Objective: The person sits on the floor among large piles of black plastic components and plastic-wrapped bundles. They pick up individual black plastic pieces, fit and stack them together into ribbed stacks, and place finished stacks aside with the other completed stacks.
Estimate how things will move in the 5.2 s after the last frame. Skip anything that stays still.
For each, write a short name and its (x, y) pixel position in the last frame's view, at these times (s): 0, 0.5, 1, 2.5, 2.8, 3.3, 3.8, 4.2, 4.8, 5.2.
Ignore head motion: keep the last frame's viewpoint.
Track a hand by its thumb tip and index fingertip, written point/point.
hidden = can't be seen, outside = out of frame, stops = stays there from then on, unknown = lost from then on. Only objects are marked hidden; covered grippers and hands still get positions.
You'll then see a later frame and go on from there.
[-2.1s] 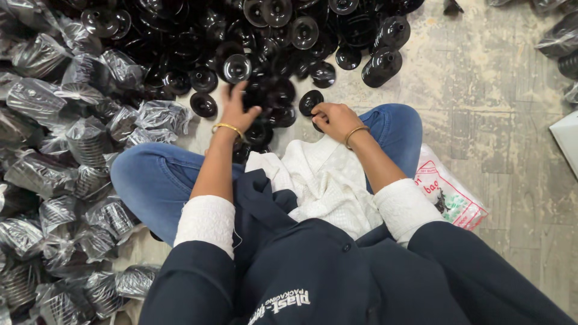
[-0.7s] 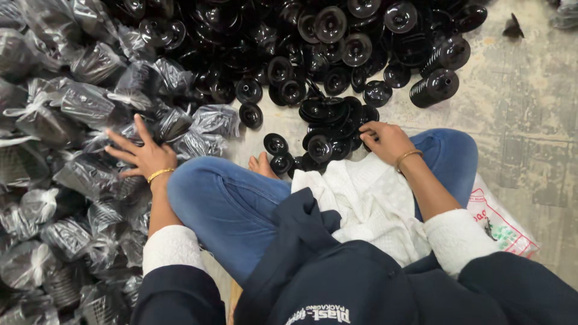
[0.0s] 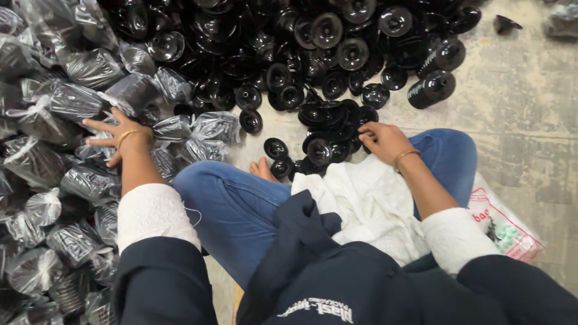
ribbed black plastic stack: (432, 89) (432, 89) (432, 89) (432, 89) (432, 89) (469, 77) (501, 68) stops
plastic-wrapped bundle: (132, 93) (154, 76) hidden hidden hidden hidden hidden hidden hidden hidden
left hand: (145, 130)/(113, 106) (207, 82)/(190, 55) unknown
right hand: (362, 139)/(361, 131) (353, 127)/(352, 121) (360, 116)/(359, 112) (367, 134)/(367, 129) (383, 123)/(382, 114) (417, 95)/(439, 70) (370, 109)/(380, 84) (378, 107)/(377, 98) (382, 109)/(381, 99) (381, 108)/(381, 101)

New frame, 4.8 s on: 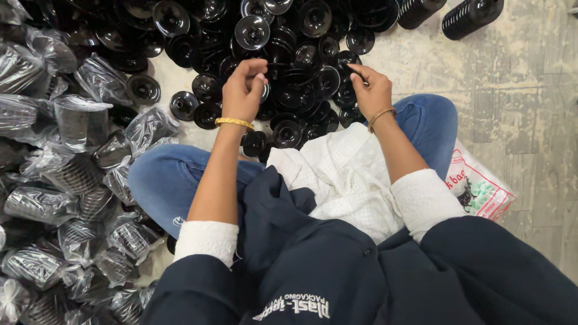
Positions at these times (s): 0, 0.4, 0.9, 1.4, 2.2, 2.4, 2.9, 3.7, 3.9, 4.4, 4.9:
ribbed black plastic stack: hidden hidden hidden hidden hidden hidden (279, 95) (280, 93) (284, 93) (271, 85) (287, 92)
black plastic disc: hidden hidden hidden hidden hidden hidden hidden (338, 68) (297, 76) hidden hidden
black plastic disc: hidden hidden hidden hidden hidden hidden hidden hidden hidden (312, 92) (309, 77)
left hand: (260, 77)/(263, 64) (264, 79)/(268, 68) (262, 77)/(266, 67) (264, 80)/(268, 70) (264, 80)/(267, 70) (264, 78)/(267, 68) (284, 84)/(280, 66) (292, 87)/(291, 68) (293, 89)/(288, 67) (288, 85)/(280, 63) (306, 103)/(296, 68)
right hand: (353, 75)/(351, 65) (353, 75)/(353, 67) (350, 76)/(351, 70) (350, 77)/(351, 70) (349, 78)/(349, 70) (350, 75)/(350, 68) (299, 104)/(295, 88) (343, 72)/(344, 65) (308, 85)/(306, 75) (327, 96)/(317, 75) (321, 88)/(319, 75)

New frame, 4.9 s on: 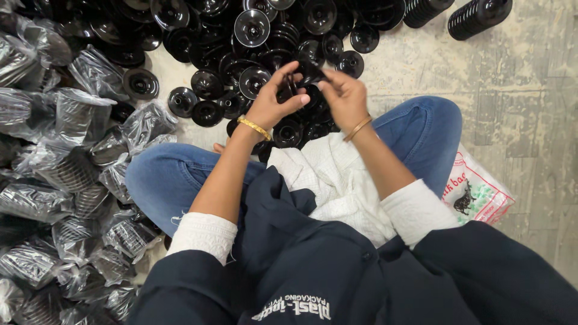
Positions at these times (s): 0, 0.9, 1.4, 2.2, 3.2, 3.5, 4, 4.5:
ribbed black plastic stack: (287, 88) (286, 88) (291, 102) (272, 95) (280, 101) (290, 96) (303, 101) (306, 109)
black plastic disc: hidden (327, 58) (304, 94) hidden hidden hidden hidden hidden
black plastic disc: hidden (513, 24) (513, 24) (499, 48) (378, 66) (327, 74) hidden hidden
left hand: (306, 100)/(297, 63) (302, 97)/(292, 66) (299, 97)/(298, 76) (289, 100)/(279, 75) (298, 111)/(289, 82) (308, 110)/(300, 71) (317, 111)/(310, 79) (318, 133)/(312, 88)
right hand: (322, 84)/(320, 71) (337, 76)/(334, 65) (319, 107)/(314, 95) (484, 54)/(491, 25) unknown

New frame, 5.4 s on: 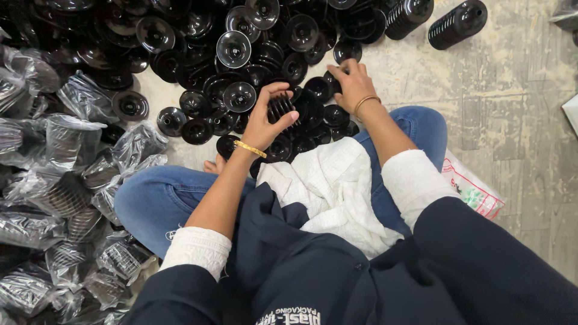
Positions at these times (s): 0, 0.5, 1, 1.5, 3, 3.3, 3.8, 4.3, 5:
black plastic disc: (335, 79) (346, 84) (303, 98) hidden hidden hidden hidden hidden hidden
black plastic disc: hidden (316, 84) (316, 84) (326, 72) (299, 97) hidden hidden hidden hidden
black plastic disc: (348, 52) (348, 52) (348, 52) (348, 52) (348, 52) (348, 52) (348, 52) (348, 52) (309, 90)
left hand: (297, 116)/(284, 86) (300, 113)/(287, 83) (305, 116)/(291, 79) (298, 112)/(288, 86) (295, 107)/(288, 80) stops
right hand: (341, 98)/(332, 71) (345, 95)/(350, 72) (311, 107)/(308, 94) (327, 90)/(322, 70) (311, 111)/(305, 93) (312, 97)/(301, 87) (315, 100)/(311, 89) (339, 73)/(335, 60) (324, 93)/(324, 83)

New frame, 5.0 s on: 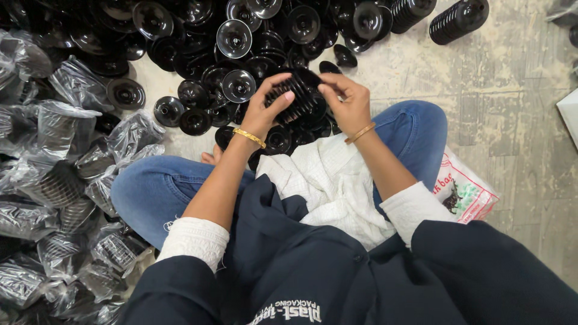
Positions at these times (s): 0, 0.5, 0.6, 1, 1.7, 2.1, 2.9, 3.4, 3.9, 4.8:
ribbed black plastic stack: (291, 99) (296, 97) (302, 96) (374, 65) (430, 35) stops
ribbed black plastic stack: hidden hidden hidden hidden hidden hidden (283, 96) (264, 81) (273, 91) (284, 98)
left hand: (291, 96)/(290, 78) (276, 83)/(288, 81) (276, 82)/(296, 82) (292, 94)/(303, 85) (300, 103)/(307, 92) (299, 107)/(306, 95) (295, 98)/(299, 82) (282, 84)/(269, 58) (291, 96)/(276, 70) (295, 105)/(285, 77)
right hand: (323, 87)/(322, 77) (312, 113)/(313, 78) (304, 129)/(308, 82) (357, 87)/(387, 51) (427, 32)/(459, 23) (375, 48)/(383, 29) (346, 78)/(345, 75) (327, 113)/(313, 104) (331, 89)/(333, 79) (316, 97)/(313, 86)

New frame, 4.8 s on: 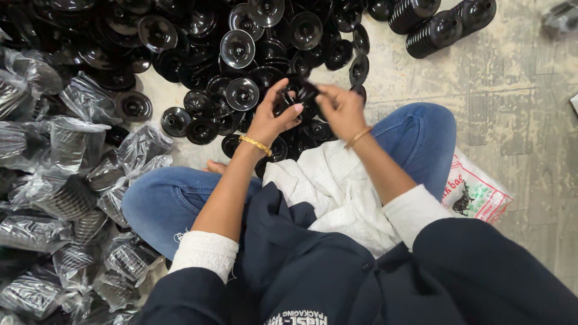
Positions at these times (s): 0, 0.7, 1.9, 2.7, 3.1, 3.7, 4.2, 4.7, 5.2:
black plastic disc: hidden hidden hidden hidden hidden (346, 60) (332, 68) (299, 90) hidden
left hand: (299, 109)/(288, 81) (301, 109)/(289, 81) (306, 114)/(291, 80) (306, 108)/(294, 83) (303, 105)/(292, 79) (304, 105)/(294, 82) (300, 104)/(293, 82) (297, 101)/(287, 80) (284, 96)/(277, 78)
right hand: (320, 100)/(316, 88) (335, 61)/(336, 51) (324, 100)/(323, 90) (328, 89)/(326, 79) (316, 113)/(305, 97) (322, 91)/(324, 82) (329, 82)/(322, 65) (311, 101)/(303, 85) (312, 95)/(298, 78)

